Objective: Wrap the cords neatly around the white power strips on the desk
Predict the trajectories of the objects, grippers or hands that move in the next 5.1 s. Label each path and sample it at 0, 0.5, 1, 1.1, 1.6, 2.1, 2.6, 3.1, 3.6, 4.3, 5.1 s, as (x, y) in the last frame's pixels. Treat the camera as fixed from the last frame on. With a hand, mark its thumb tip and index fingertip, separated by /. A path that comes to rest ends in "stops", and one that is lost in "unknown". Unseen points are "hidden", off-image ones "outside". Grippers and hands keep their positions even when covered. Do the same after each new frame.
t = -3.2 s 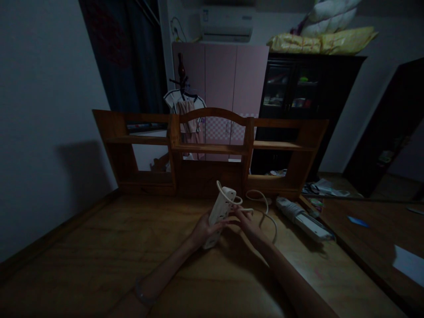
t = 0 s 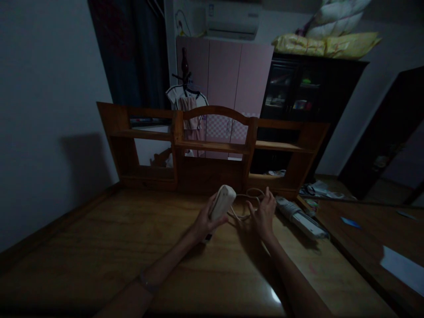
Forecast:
white power strip with cord: (219, 210) (229, 218) (233, 217) (232, 216) (238, 240) (240, 249) (243, 252) (244, 227) (235, 230) (229, 234) (225, 229)
left hand: (226, 217)/(220, 196) (227, 231)/(232, 208) (233, 231)/(230, 201) (233, 230)/(228, 200) (235, 226)/(233, 215) (234, 237)/(229, 206) (233, 263)/(232, 237) (240, 241)/(238, 218) (233, 225)/(238, 225) (223, 212)/(241, 236) (224, 211)/(236, 224)
right hand: (251, 199)/(266, 188) (236, 215)/(237, 195) unknown

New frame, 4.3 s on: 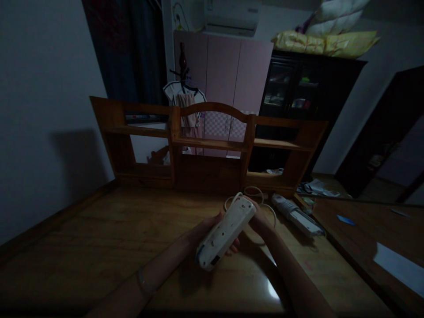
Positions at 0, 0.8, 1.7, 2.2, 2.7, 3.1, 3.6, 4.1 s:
white power strip with cord: (227, 231) (222, 226) (201, 198) (221, 209) (237, 230) (221, 203) (200, 200) (211, 200)
left hand: (221, 210)/(238, 233) (221, 208)/(234, 221) unknown
right hand: (240, 204)/(238, 202) (234, 212)/(231, 214) (233, 209)/(236, 212) (234, 209)/(236, 214) (240, 208)/(242, 207) (239, 200)/(237, 208) (232, 206)/(235, 210) (235, 211)/(233, 207)

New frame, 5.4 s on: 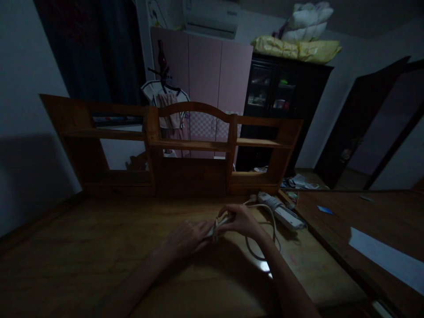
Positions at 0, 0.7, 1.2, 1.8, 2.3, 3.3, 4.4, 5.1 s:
white power strip with cord: (213, 230) (231, 250) (213, 213) (180, 206) (188, 232) (198, 224) (181, 211) (209, 228)
left hand: (211, 242)/(216, 225) (227, 268)/(226, 241) (211, 222)/(204, 203) (177, 197)/(176, 191) (201, 222)/(207, 211) (202, 230)/(199, 200) (191, 210)/(184, 198) (210, 237)/(205, 205)
right hand: (218, 232)/(222, 218) (217, 215)/(216, 222) unknown

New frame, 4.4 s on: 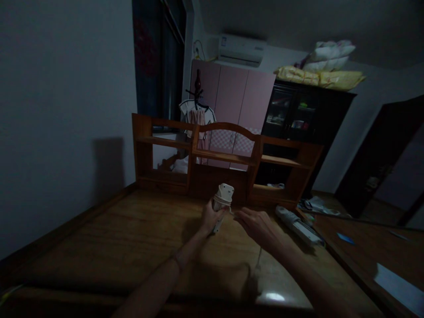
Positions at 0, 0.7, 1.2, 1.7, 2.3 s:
white power strip with cord: (221, 207) (243, 224) (248, 234) (242, 222) (232, 209)
left hand: (227, 208)/(219, 198) (241, 231)/(238, 206) (241, 244)/(248, 216) (239, 233)/(239, 208) (233, 215)/(228, 200)
right hand: (237, 219)/(238, 220) (240, 213)/(242, 210) (246, 224)/(244, 221) (241, 222)/(243, 229) (247, 238)/(245, 235)

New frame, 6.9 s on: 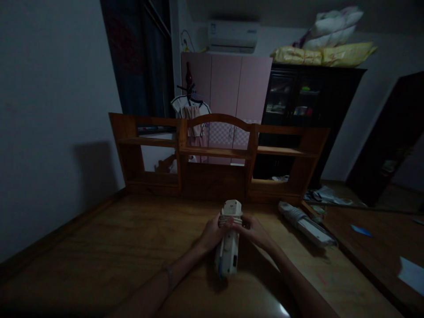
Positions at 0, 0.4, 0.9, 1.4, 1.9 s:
white power strip with cord: (229, 237) (231, 235) (226, 225) (226, 223) (222, 220)
left hand: (232, 220)/(232, 216) (232, 219)/(233, 214) (226, 212)/(224, 207) (226, 212)/(223, 206) (224, 210)/(218, 201)
right hand: (233, 225)/(232, 223) (237, 220)/(233, 222) (241, 211)/(238, 221) (240, 216)/(237, 205) (231, 213)/(231, 208)

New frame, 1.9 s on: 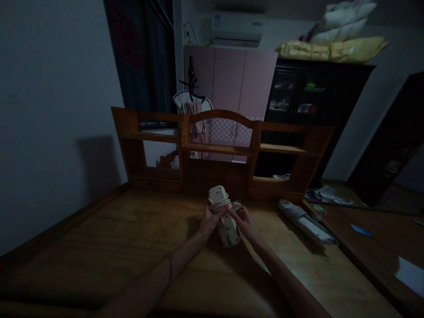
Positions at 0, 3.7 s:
white power strip with cord: (223, 216) (275, 220)
left hand: (226, 206)/(219, 197) (275, 208)/(260, 205)
right hand: (232, 210)/(232, 204) (283, 205)/(282, 201)

